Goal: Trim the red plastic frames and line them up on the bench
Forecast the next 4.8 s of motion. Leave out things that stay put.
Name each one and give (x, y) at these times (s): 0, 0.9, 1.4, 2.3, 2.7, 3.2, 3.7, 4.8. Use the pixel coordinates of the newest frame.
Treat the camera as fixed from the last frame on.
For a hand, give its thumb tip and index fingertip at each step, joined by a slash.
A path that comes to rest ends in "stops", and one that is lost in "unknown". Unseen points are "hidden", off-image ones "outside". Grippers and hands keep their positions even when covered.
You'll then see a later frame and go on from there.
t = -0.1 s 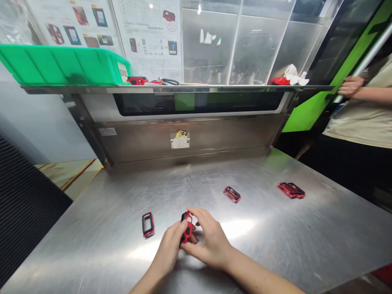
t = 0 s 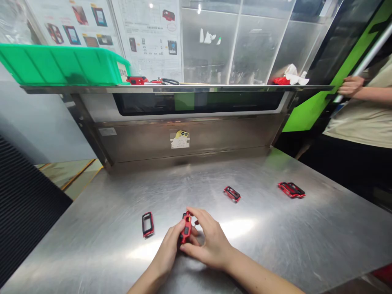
red and black plastic frame: (186, 228) (188, 224) (172, 224) (176, 227) (179, 228) stops
small yellow-handled cutters: hidden hidden (190, 227) (190, 224) (190, 226) (188, 230) (187, 232) (198, 211)
left hand: (188, 220)/(196, 236) (191, 229)/(189, 215) (171, 212)/(180, 217) (177, 215)/(186, 222) (177, 213)/(183, 236) (181, 215)/(186, 234) (183, 215)/(186, 234) (177, 215)/(184, 233)
right hand: (183, 246)/(186, 210) (193, 223)/(189, 210) (194, 231)/(190, 229) (191, 231)/(187, 219) (189, 235)/(187, 227) (186, 240)/(184, 235) (185, 241)/(183, 241) (195, 215)/(194, 212)

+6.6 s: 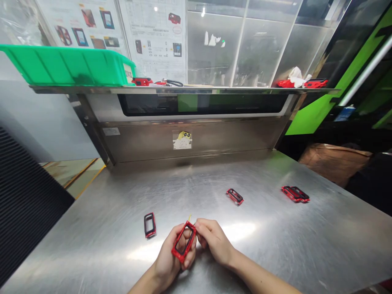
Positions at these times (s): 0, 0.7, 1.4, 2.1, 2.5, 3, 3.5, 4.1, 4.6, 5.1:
red and black plastic frame: (184, 241) (184, 240) (176, 225) (166, 220) hidden hidden hidden hidden hidden (140, 221)
red and black plastic frame: (235, 196) (235, 196) (235, 196) (235, 196) (229, 198) (223, 198) (200, 212) (192, 222) (190, 223) (191, 225)
red and black plastic frame: (150, 225) (150, 225) (150, 225) hidden hidden (134, 217) (126, 216) (124, 221) (123, 227) (128, 225)
left hand: (188, 223)/(191, 249) (187, 223)/(191, 248) (182, 223)/(176, 234) (169, 215)/(161, 219) (160, 215)/(162, 205) (156, 211)/(157, 206) (146, 213)/(151, 211) (152, 216)/(146, 207) (150, 214)/(148, 210) (175, 214)/(180, 215)
right hand: (195, 221)/(200, 243) (194, 221)/(200, 243) (204, 206)/(205, 221) (220, 199)/(219, 189) (228, 201)/(222, 187) (223, 201)/(220, 185) (199, 211)/(200, 196) (192, 221)/(193, 209) (191, 224)/(191, 211) (187, 232)/(189, 210)

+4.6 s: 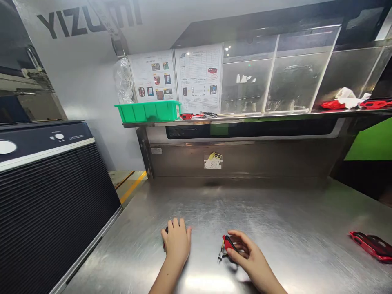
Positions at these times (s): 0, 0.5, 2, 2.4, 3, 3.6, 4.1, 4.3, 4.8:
red and black plastic frame: (230, 245) (233, 246) (234, 264) (233, 262) (232, 251) (234, 248) (233, 252) (232, 250) (234, 254)
left hand: (187, 228)/(184, 224) (212, 233)/(216, 236) (228, 245)/(219, 271) (225, 243)/(222, 268) (223, 240)/(226, 265) (221, 245)/(221, 238) (222, 248)/(227, 256) (223, 246)/(227, 258) (222, 249)/(229, 251)
right hand: (228, 249)/(227, 235) (226, 255)/(226, 233) outside/(215, 247) outside/(217, 247) (222, 278)/(221, 238) (225, 271)/(225, 234) (231, 269)/(225, 263) (226, 262)/(224, 259) (229, 266)/(220, 248)

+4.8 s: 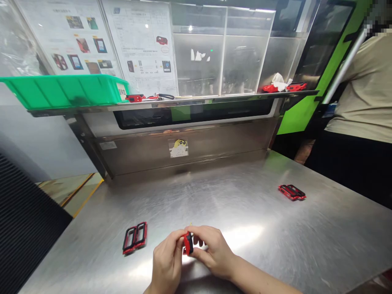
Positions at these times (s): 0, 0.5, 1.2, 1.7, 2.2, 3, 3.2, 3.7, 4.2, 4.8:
red and black plastic frame: (188, 243) (189, 242) (190, 246) (190, 243) (196, 241) (195, 243) (195, 244) (195, 239) (197, 239) (203, 229)
left hand: (182, 239)/(190, 237) (184, 238)/(188, 247) (190, 234)/(185, 253) (187, 233)/(182, 254) (195, 241)/(197, 258) (195, 239)/(196, 259) (195, 240)/(196, 260) (194, 242)/(191, 261) (192, 240)/(190, 257) (184, 237)/(180, 258)
right hand: (188, 253)/(182, 237) (190, 252)/(188, 252) (193, 247)/(204, 258) (190, 234)/(194, 254) (193, 231)/(196, 252) (191, 233)/(196, 256) (191, 233)/(196, 255) (190, 235)/(200, 249) (192, 232)/(197, 250) (208, 224)/(202, 242)

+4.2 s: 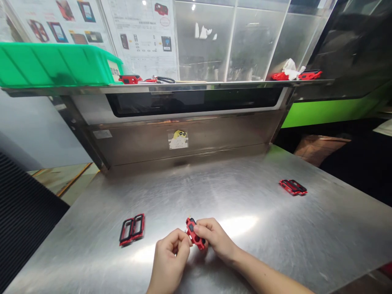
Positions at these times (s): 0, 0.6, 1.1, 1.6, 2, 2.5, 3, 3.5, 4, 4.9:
red and black plastic frame: (196, 234) (203, 225) (197, 244) (197, 246) (197, 245) (197, 244) (189, 245) (185, 246) (185, 250) (185, 250)
left hand: (192, 235)/(189, 252) (183, 231)/(178, 253) (207, 272)/(188, 220) (204, 279)/(191, 222) (200, 277)/(192, 222) (197, 270)/(193, 221) (188, 232)/(191, 224) (180, 228)/(189, 224) (180, 231)/(193, 225) (181, 230)/(196, 229)
right hand: (192, 227)/(196, 245) (209, 220)/(202, 238) (205, 236)/(196, 259) (204, 239)/(196, 262) (203, 241)/(196, 259) (202, 241)/(195, 260) (198, 246)/(197, 249) (190, 272)/(185, 221) (192, 279)/(186, 226) (191, 282)/(185, 226)

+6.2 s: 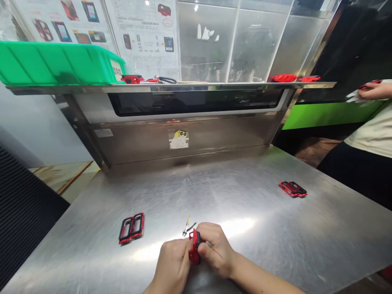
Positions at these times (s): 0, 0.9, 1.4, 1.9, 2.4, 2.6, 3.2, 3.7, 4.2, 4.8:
red and black plastic frame: (194, 247) (186, 230) (188, 227) (192, 229) (186, 241) (187, 240) (187, 237) (180, 233) (175, 236) (180, 237)
left hand: (195, 242)/(191, 264) (188, 225)/(187, 274) (181, 220)/(177, 258) (180, 222)/(192, 238) (177, 218)/(183, 249) (178, 216)/(179, 252) (178, 216)/(188, 236) (176, 216)/(183, 240) (177, 219)/(181, 241) (179, 218)/(185, 229)
right hand: (202, 249)/(200, 255) (200, 225)/(192, 222) (186, 235)/(184, 223) (187, 241)/(188, 220) (190, 228)/(194, 252) (190, 228)/(190, 253) (190, 225)/(194, 243) (192, 224)/(193, 237) (194, 234)/(185, 218) (194, 236)/(188, 230)

